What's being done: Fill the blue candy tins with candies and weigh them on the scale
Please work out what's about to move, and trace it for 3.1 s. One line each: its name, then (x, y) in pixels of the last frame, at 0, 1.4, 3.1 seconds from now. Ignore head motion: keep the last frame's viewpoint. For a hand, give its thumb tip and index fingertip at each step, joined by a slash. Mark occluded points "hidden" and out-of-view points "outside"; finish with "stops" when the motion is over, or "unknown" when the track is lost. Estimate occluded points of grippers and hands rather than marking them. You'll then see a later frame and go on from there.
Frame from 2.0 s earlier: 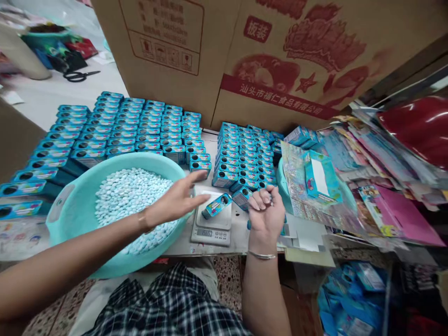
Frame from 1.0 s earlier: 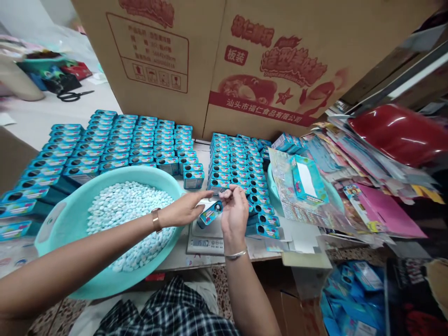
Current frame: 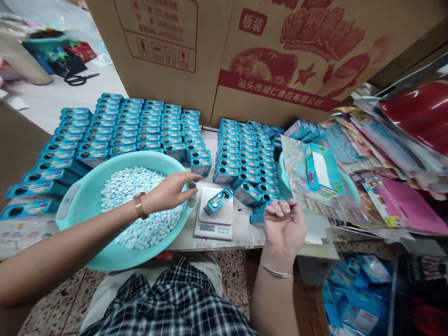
right hand: (297, 199)/(293, 205) (295, 215)/(293, 216) (211, 212)/(219, 195)

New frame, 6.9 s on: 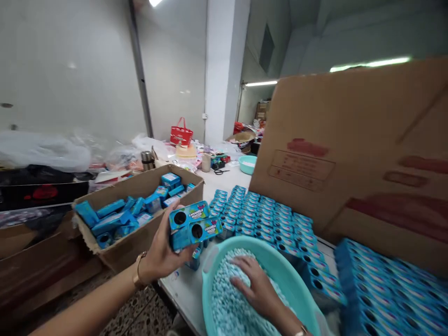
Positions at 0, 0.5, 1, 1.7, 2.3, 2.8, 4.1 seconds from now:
blue candy tin: (190, 215) (289, 312) (219, 240) (248, 282) (265, 271) (262, 270) (260, 267)
blue candy tin: (196, 232) (265, 291) (205, 253) (246, 293) (259, 283) stops
left hand: (193, 242)/(176, 202) (260, 331)/(255, 258) (208, 258)/(213, 247) (238, 301)/(245, 282) (260, 300)/(256, 266) (263, 295)/(256, 260) (262, 292)/(256, 261)
right hand: (234, 279)/(229, 262) (300, 296)/(250, 288) (245, 264)/(238, 271) (250, 273)/(253, 278) (278, 260)/(273, 262) (275, 251)/(270, 252) (276, 251)/(272, 249)

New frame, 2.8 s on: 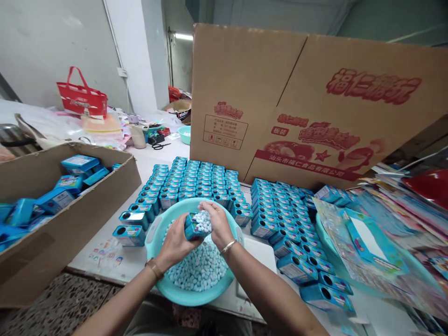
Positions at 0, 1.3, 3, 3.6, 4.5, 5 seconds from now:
right hand: (204, 202)/(201, 205) (205, 202)/(202, 202) (205, 202)/(203, 206) (203, 201)/(201, 206) (195, 204)/(194, 210) (199, 203)/(197, 208)

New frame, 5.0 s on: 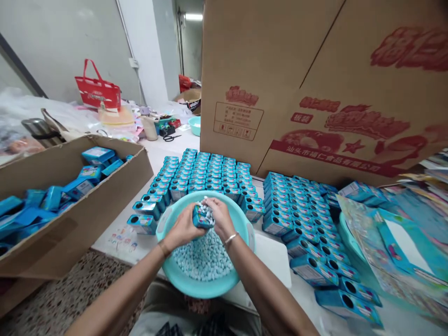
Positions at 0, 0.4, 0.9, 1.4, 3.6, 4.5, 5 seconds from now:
blue candy tin: (204, 212) (202, 220) (202, 222) (212, 228) (279, 253) stops
blue candy tin: (202, 220) (202, 231) (200, 233) (205, 239) hidden (203, 236) (203, 237)
handful of pale blue candies: hidden hidden hidden hidden (219, 239) (314, 245) (322, 246)
left hand: (204, 232)/(203, 211) (203, 237)/(204, 212) (207, 244)/(199, 213) (208, 259)/(205, 211) unknown
right hand: (207, 200)/(205, 205) (214, 200)/(211, 205) (225, 206)/(211, 206) (252, 225)/(244, 222) (218, 233)/(214, 232) (336, 232)/(323, 239) (340, 233)/(323, 240)

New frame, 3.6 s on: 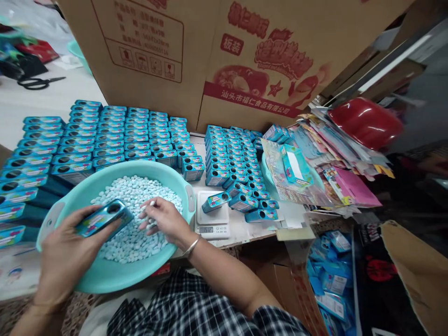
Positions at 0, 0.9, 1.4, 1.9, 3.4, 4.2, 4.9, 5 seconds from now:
blue candy tin: (216, 202) (216, 202) (216, 202) (216, 202) (239, 217) (242, 211) stops
blue candy tin: hidden (122, 220) (124, 222) hidden (144, 219) (193, 204) (224, 195) (225, 197)
handful of pale blue candies: (148, 215) (241, 186) (245, 187) (276, 198) hidden (256, 233) (267, 221) (270, 222)
right hand: (145, 209)/(140, 209) (256, 171)/(247, 180) (258, 172)/(247, 181) (287, 182)/(282, 190) (250, 239)/(243, 242) (256, 216)/(251, 221) (269, 206)/(269, 213) (272, 208)/(271, 214)

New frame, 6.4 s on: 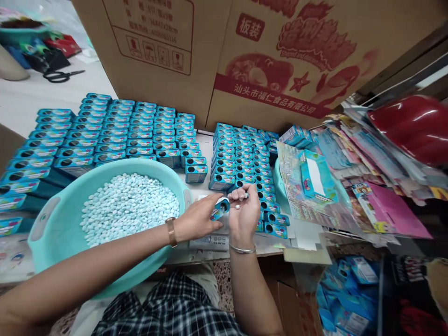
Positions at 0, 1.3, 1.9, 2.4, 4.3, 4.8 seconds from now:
left hand: (222, 224)/(227, 195) (208, 209)/(217, 190) (206, 204)/(216, 200) outside outside unknown
right hand: (256, 183)/(248, 189) (250, 194)/(242, 199) unknown

